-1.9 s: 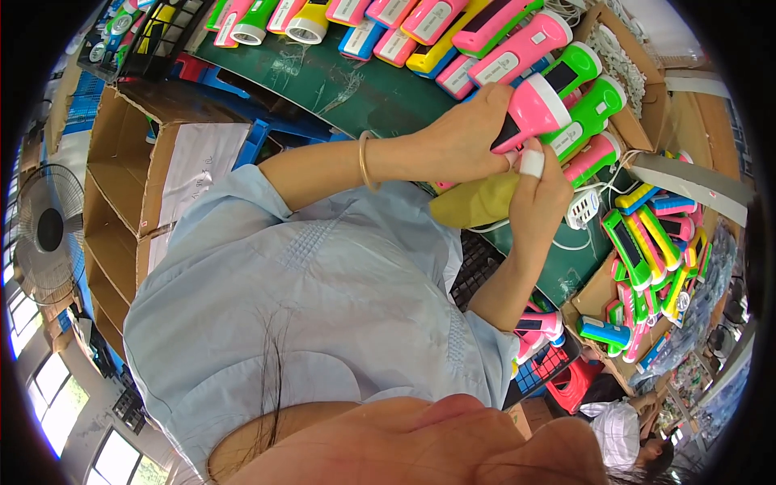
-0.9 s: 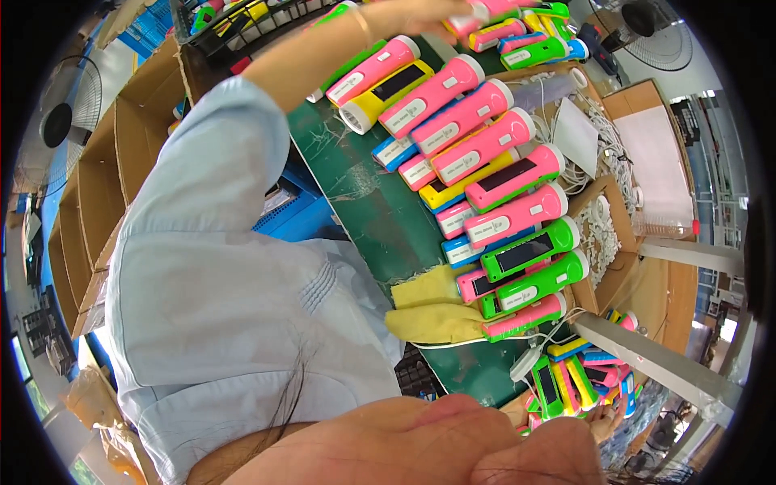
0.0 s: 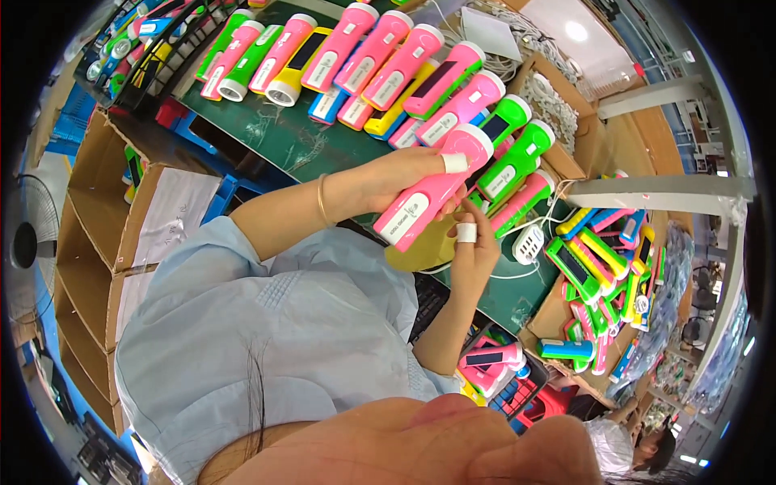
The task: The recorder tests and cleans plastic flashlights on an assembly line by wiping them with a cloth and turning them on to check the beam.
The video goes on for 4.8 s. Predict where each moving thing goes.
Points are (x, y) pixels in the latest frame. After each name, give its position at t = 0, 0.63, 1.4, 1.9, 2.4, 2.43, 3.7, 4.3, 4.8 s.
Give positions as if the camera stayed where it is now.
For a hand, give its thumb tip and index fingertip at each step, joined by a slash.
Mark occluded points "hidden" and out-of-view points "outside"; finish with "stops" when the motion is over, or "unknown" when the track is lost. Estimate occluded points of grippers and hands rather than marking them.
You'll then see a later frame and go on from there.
pink and yellow flashlight: (430, 189) (458, 93) (432, 151) (433, 201) (422, 181) (423, 179) (418, 170) (424, 223) (437, 185)
white USB cable: (458, 252) (500, 199) (468, 243) (475, 256) (462, 217) (463, 216) (532, 230) (486, 158) (484, 206)
left hand: (460, 161)/(465, 178) (482, 102)/(449, 37) (429, 87)/(469, 122) (424, 250)/(448, 179) (435, 205)/(437, 152) (436, 204)/(440, 150) (443, 193)/(440, 161) (441, 252)/(446, 230) (451, 228)/(465, 191)
right hand: (466, 217)/(465, 204) (493, 208)/(495, 198) (397, 255)/(391, 235) (416, 226)/(438, 198) (454, 218)/(445, 222) (457, 217)/(448, 220) (512, 230)/(517, 201) (467, 192)/(463, 182) (476, 202)/(472, 170)

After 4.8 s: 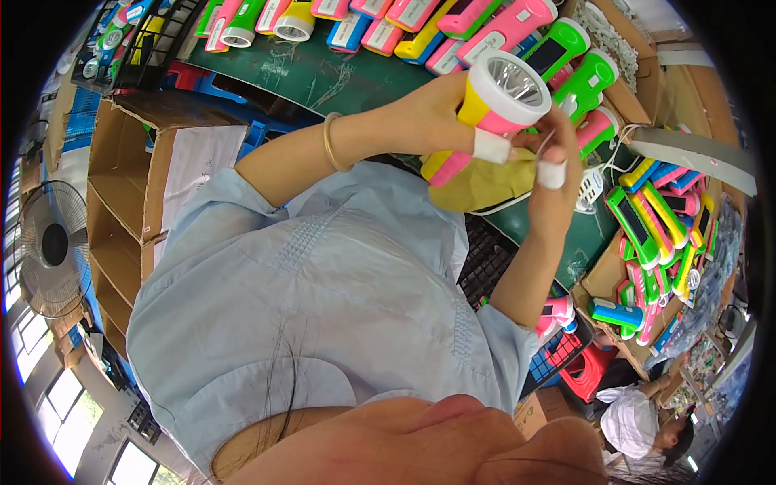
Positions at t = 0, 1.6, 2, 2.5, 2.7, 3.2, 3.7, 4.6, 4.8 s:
pink and yellow flashlight: (487, 115) (709, 259) hidden hidden hidden hidden hidden hidden hidden
green and yellow flashlight: hidden hidden outside (526, 23) (621, 293) (484, 127) (509, 26) (494, 76) (491, 86)
white USB cable: (543, 143) (512, 211) (512, 211) (512, 211) (512, 211) (499, 204) (562, 154) (512, 119) (501, 203)
left hand: (505, 168)/(521, 123) outside outside (473, 25)/(471, 2) (441, 111)/(488, 169) (521, 90)/(527, 120) (536, 49)/outside (521, 35)/(526, 42) (518, 44)/(520, 48)
right hand: (537, 139)/(529, 100) (705, 252)/(690, 247) (705, 230)/(708, 228) (615, 139)/(635, 108) (628, 181)/(617, 158) (511, 163)/(516, 145) (558, 156)/(552, 139) (510, 131)/(520, 119) (496, 150)/(497, 131)

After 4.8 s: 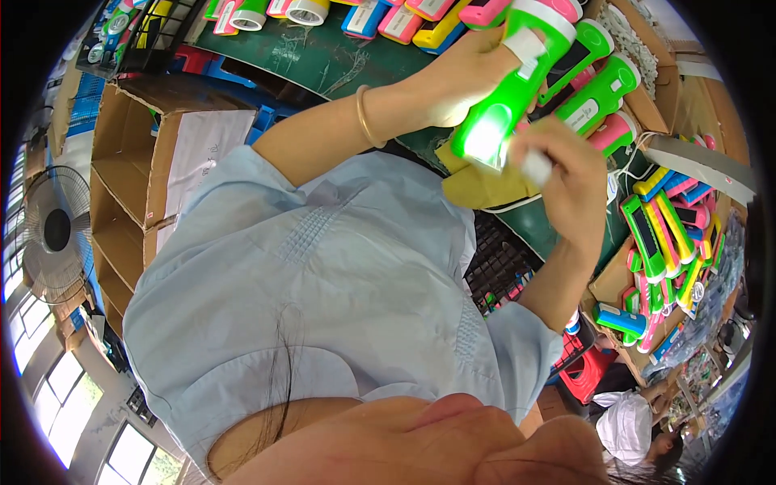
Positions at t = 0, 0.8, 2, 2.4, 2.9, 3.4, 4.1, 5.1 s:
green and yellow flashlight: (514, 85) (484, 167) (505, 81) outside hidden hidden hidden hidden
pink and yellow flashlight: hidden hidden hidden hidden outside hidden (511, 177) (521, 63)
white USB cable: (515, 204) (557, 190) (505, 117) (608, 142) hidden hidden hidden (569, 163)
left hand: (545, 44)/(545, 48) (468, 192)/(508, 134) (499, 128)/(490, 54) outside unknown
right hand: (515, 151)/(518, 132) (500, 155)/(518, 125) (513, 117)/(514, 119) (615, 179)/(593, 191) (692, 308)/(695, 296) (620, 203)/(609, 188) (572, 153)/(576, 133) (570, 167)/(568, 146)

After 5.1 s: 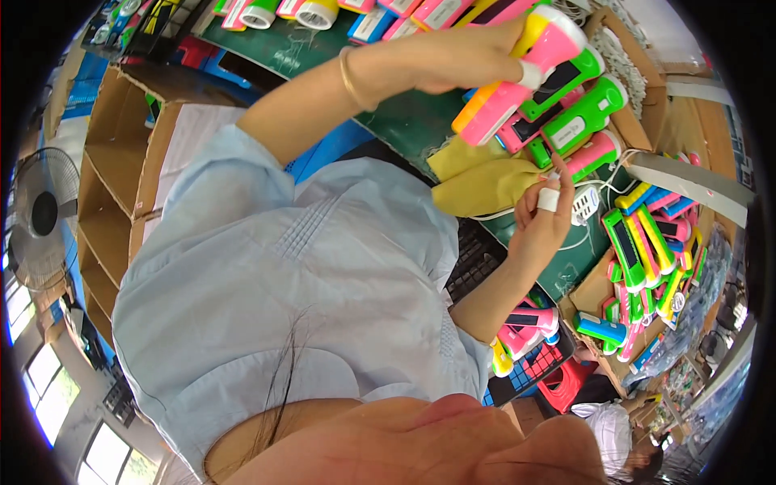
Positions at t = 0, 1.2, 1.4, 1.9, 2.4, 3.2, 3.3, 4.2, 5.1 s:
pink and yellow flashlight: (514, 80) (474, 88) (493, 124) (471, 148) (473, 127) (480, 99) (494, 105) hidden hidden
blue and pink flashlight: hidden hidden hidden hidden hidden hidden hidden outside (495, 171)
white USB cable: (553, 177) (517, 206) (529, 205) (492, 185) (508, 136) hidden hidden (566, 165) (497, 216)
left hand: (543, 81)/(546, 55) (471, 17)/(516, 53) (479, 149)/(520, 122) (471, 193)/(481, 119) (486, 158)/(502, 97) (473, 138)/(469, 62) (486, 143)/(489, 64) outside (451, 157)/(485, 152)
right hand: (555, 180)/(553, 160) (438, 207)/(428, 193) (442, 174)/(487, 146) (492, 185)/(490, 170) (511, 148)/(505, 160) (485, 127)/(483, 133) (499, 129)/(490, 138) (555, 177)/(572, 149) (536, 146)/(548, 132)

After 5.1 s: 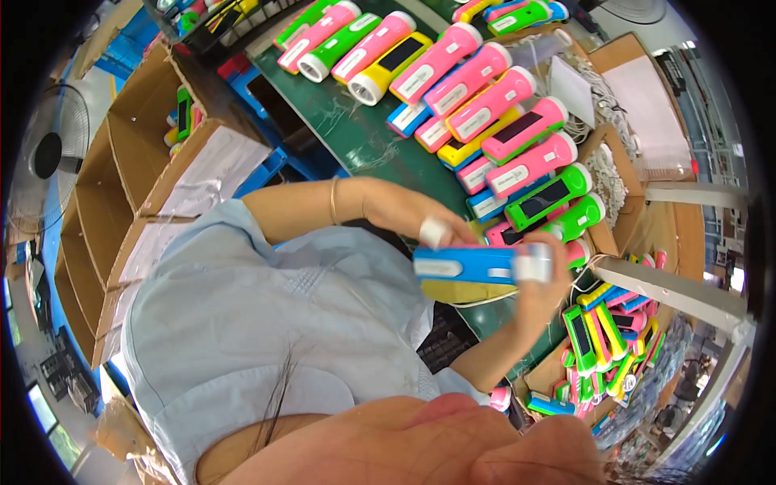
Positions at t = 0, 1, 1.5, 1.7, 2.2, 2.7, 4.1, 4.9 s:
blue and pink flashlight: (479, 264) (538, 305) (558, 294) (544, 269) (535, 286) (539, 307) (483, 221) (435, 205)
yellow and pink flashlight: hidden (548, 465) (548, 465) (549, 464) (632, 370) (89, 180) hidden hidden
white USB cable: (475, 303) hidden hidden hidden hidden hidden (498, 268) (516, 266)
left hand: (449, 252)/(474, 247) (600, 346)/(642, 312) (549, 466)/(585, 448) (543, 466)/(561, 458) (624, 373)/(648, 368) unknown
right hand: (519, 249)/(531, 238) (521, 296)/(528, 292) (507, 311)/(533, 308) (500, 287)/(525, 286) (505, 284)/(523, 287) (483, 238)/(495, 235) (504, 270)/(508, 252) (517, 269)/(521, 252)

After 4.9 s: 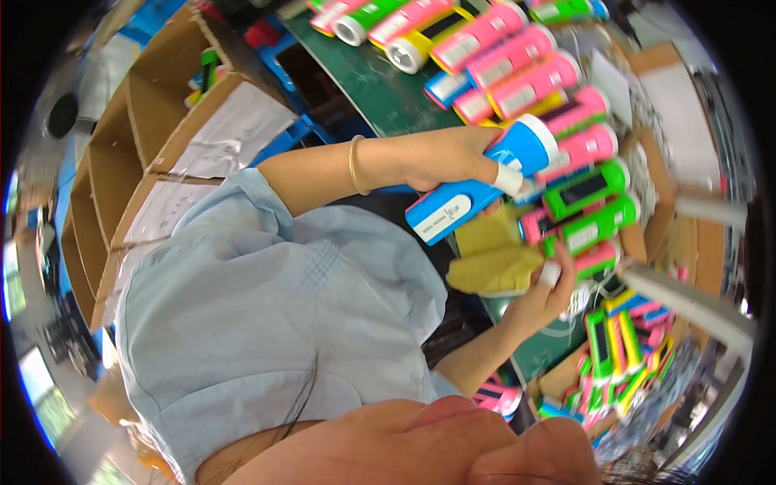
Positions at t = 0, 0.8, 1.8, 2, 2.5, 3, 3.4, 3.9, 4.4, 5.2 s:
blue and pink flashlight: (479, 182) (458, 47) hidden hidden hidden hidden hidden hidden hidden hidden
yellow and green flashlight: hidden outside outside outside (542, 107) (500, 260) (540, 225) (577, 173) (545, 190) (527, 275)
white USB cable: (552, 261) (528, 271) (515, 272) (515, 273) (532, 253) (554, 225) (500, 253) (556, 265) (538, 214) (545, 293)
left hand: (526, 190)/(521, 173) (481, 13)/(487, 32) outside outside (491, 91)/(502, 128) (477, 263)/(508, 234) (569, 203)/(562, 224) (601, 172)/(596, 113) (577, 171)/(574, 180) (489, 281)/(532, 257)
right hand: (550, 264)/(556, 247) (517, 278)/(521, 264) (508, 284)/(514, 265) (506, 283)/(513, 264) (578, 272)/(587, 241) (543, 246)/(545, 233) (495, 252)/(499, 242) (554, 269)/(555, 259) (544, 221)/(552, 219) (461, 251)/(486, 235)

